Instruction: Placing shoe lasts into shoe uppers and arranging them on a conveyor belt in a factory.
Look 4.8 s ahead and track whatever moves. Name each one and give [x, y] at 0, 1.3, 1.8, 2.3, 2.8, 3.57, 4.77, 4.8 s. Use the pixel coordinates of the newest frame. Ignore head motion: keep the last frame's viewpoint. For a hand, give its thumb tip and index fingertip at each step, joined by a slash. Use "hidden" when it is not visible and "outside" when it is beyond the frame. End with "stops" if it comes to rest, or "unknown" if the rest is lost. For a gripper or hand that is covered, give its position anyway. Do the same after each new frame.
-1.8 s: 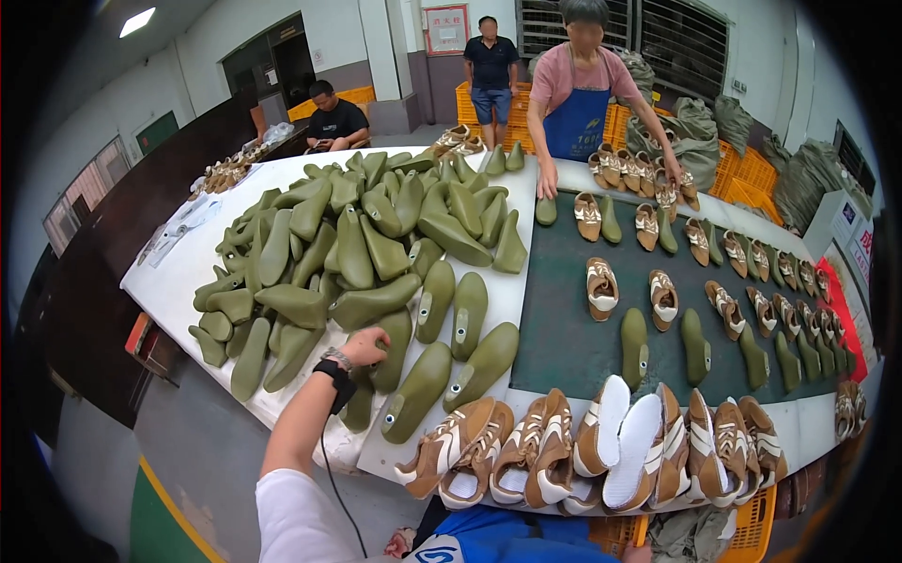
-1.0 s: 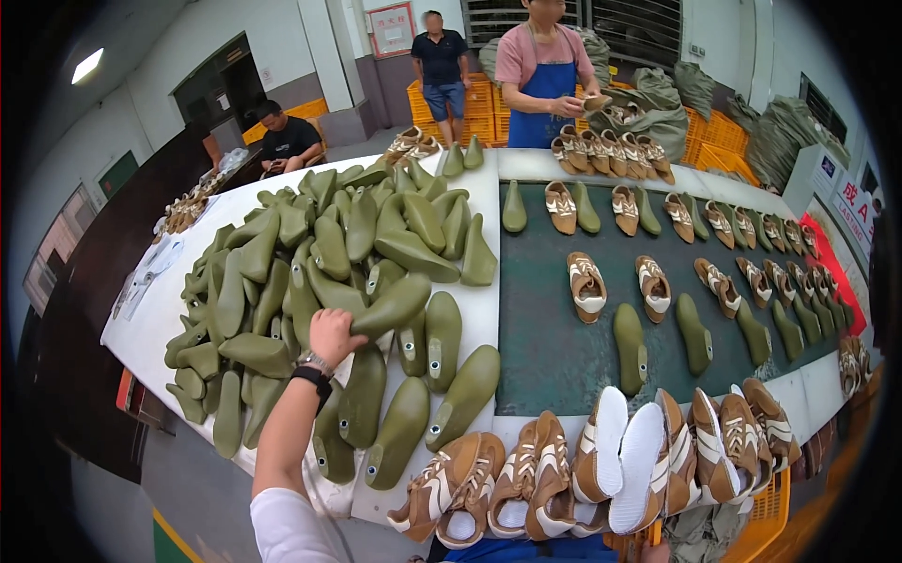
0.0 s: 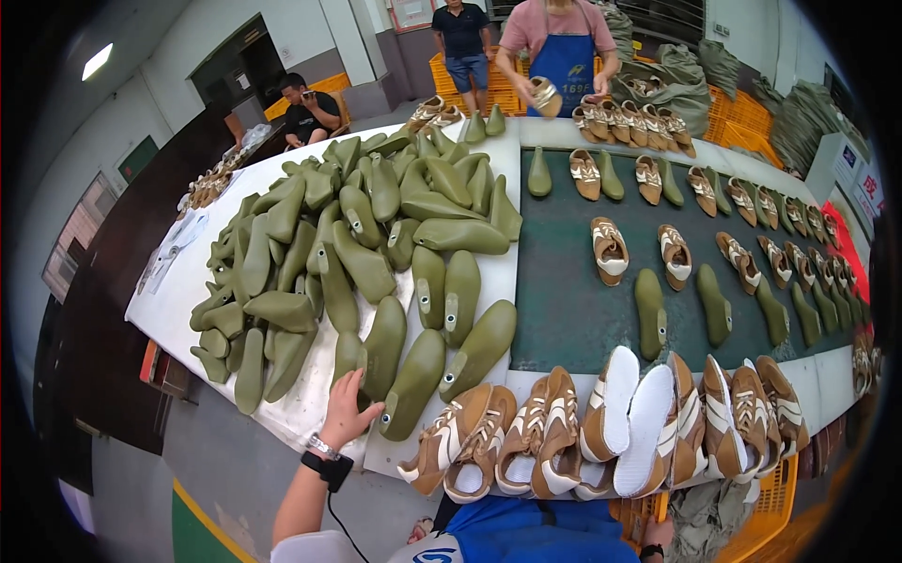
green plastic shoe last: [479, 349] [549, 307] [561, 304] stops
brown and white sneaker upper: [445, 438] [445, 438] [445, 438] [434, 439] [428, 451] [432, 438] [551, 365] [555, 343]
left hand: [384, 410]/[369, 375] [549, 329]/[543, 301] [442, 396]/[437, 365] [437, 425]/[439, 394] [354, 341]/[360, 318] [413, 458]/[406, 449] [488, 423]/[483, 382] [476, 420]/[469, 381]
right hand: [654, 517]/[664, 516] [642, 518]/[651, 520] [648, 522]/[670, 502] [570, 541]/[570, 516] [447, 483]/[423, 460] [453, 474]/[447, 461] [574, 418]/[577, 386] [586, 392]/[590, 361]

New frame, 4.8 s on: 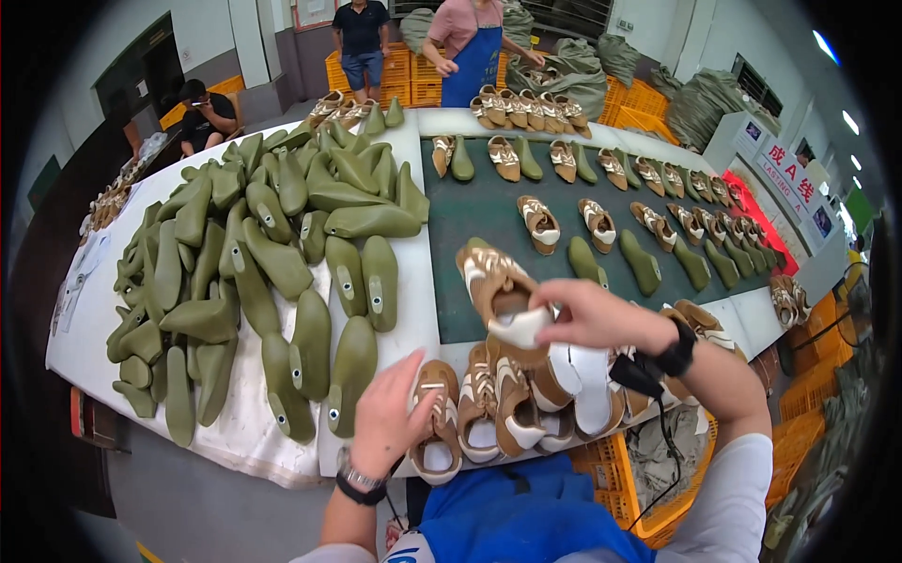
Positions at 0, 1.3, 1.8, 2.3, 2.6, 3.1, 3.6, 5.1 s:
brown and white sneaker upper: [503, 298] [476, 220] stops
brown and white sneaker upper: [555, 374] [536, 337] [643, 326] [503, 380] [503, 375] [511, 372] [493, 407] [510, 395]
left hand: [435, 393]/[420, 354] [402, 429]/[390, 414] [442, 402]/[425, 369] [512, 439]/[490, 376] [521, 432]/[450, 364] [490, 436]/[489, 395] [509, 429]/[516, 410] [463, 441]/[469, 435]
right hand: [540, 342]/[535, 314] [535, 382]/[525, 346] [667, 357]/[664, 319] [582, 426]/[553, 385] [532, 432]/[538, 386] [531, 423]/[534, 394] [520, 433]/[528, 407] [483, 453]/[478, 435]

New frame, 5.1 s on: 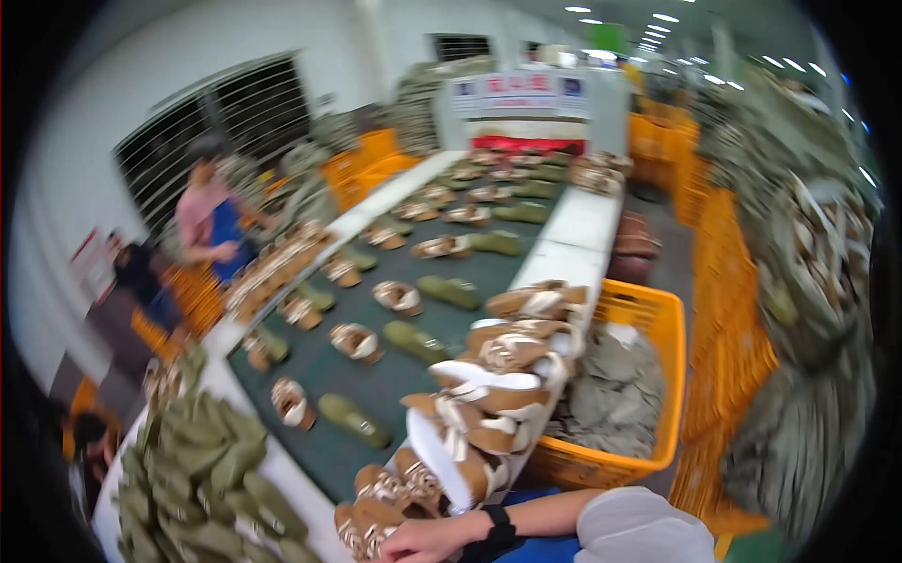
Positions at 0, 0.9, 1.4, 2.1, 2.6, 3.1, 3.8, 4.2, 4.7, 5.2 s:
brown and white sneaker upper: [378, 529] [410, 535] [398, 554] [387, 560] outside outside outside [380, 536] outside outside
left hand: outside [406, 555]/[399, 556] [397, 553]/[391, 548] [369, 550]/[339, 536] [390, 561]/[377, 551] outside [351, 555]/[364, 555] outside/[368, 558] outside outside
right hand: outside [406, 550]/[404, 547] [410, 556]/[397, 539] outside/[407, 559] outside outside outside [398, 545]/[406, 543] outside/[391, 546] outside

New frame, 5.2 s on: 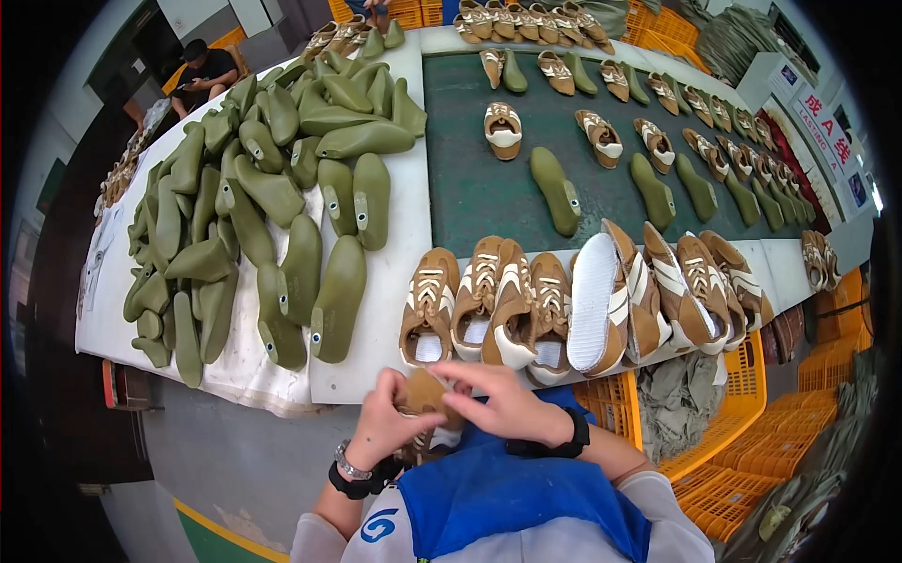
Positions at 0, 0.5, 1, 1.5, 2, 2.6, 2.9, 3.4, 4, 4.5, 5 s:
green plastic shoe last: [338, 298] [338, 298] [338, 298] [338, 298] [338, 298] [338, 298] [338, 298] [338, 298] [338, 298] [349, 255] [484, 175]
brown and white sneaker upper: [427, 405] [469, 291] [481, 303] [489, 301] [496, 289] [485, 306] [499, 302] [476, 288] [538, 337] [583, 352] [618, 342]
left hand: [439, 418]/[403, 393] [440, 332]/[390, 278] [460, 354]/[465, 326] [464, 351]/[488, 335] [488, 359]/[490, 335] [502, 380]/[501, 362] [461, 341]/[435, 301] [437, 326]/[413, 290] [329, 334]/[308, 308] [302, 280]/[317, 271] [481, 200]/[476, 177]
right hand: [450, 403]/[432, 367] [490, 355]/[498, 303] [513, 341]/[510, 315] [512, 344]/[513, 328] [517, 340]/[524, 323] [527, 336]/[523, 322] [532, 332]/[530, 318] [512, 391]/[518, 362] [557, 392]/[576, 369] [592, 403]/[602, 378] [619, 405]/[628, 382]

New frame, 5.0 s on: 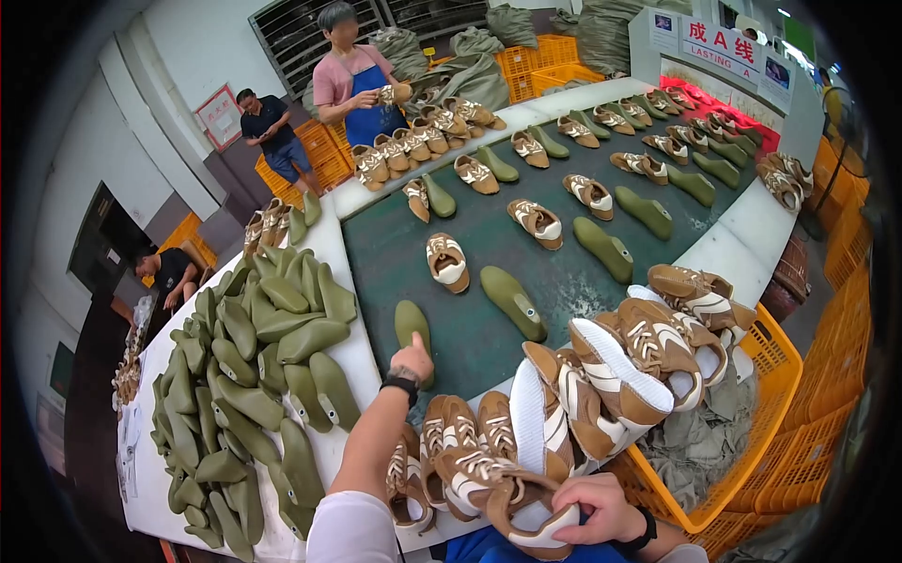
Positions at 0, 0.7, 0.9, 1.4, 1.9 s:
green plastic shoe last: [413, 335] [391, 359] stops
brown and white sneaker upper: [507, 500] [408, 493] [324, 356] [371, 310] [360, 294]
left hand: [423, 354]/[412, 333] [371, 451]/[359, 434] [379, 443]/[372, 426] [367, 448]/[372, 429] [378, 451]/[382, 433]
right hand: [548, 535]/[558, 509] [527, 544]/[530, 495] [386, 361]/[387, 319] [389, 321]/[389, 309] [394, 332]/[383, 325]

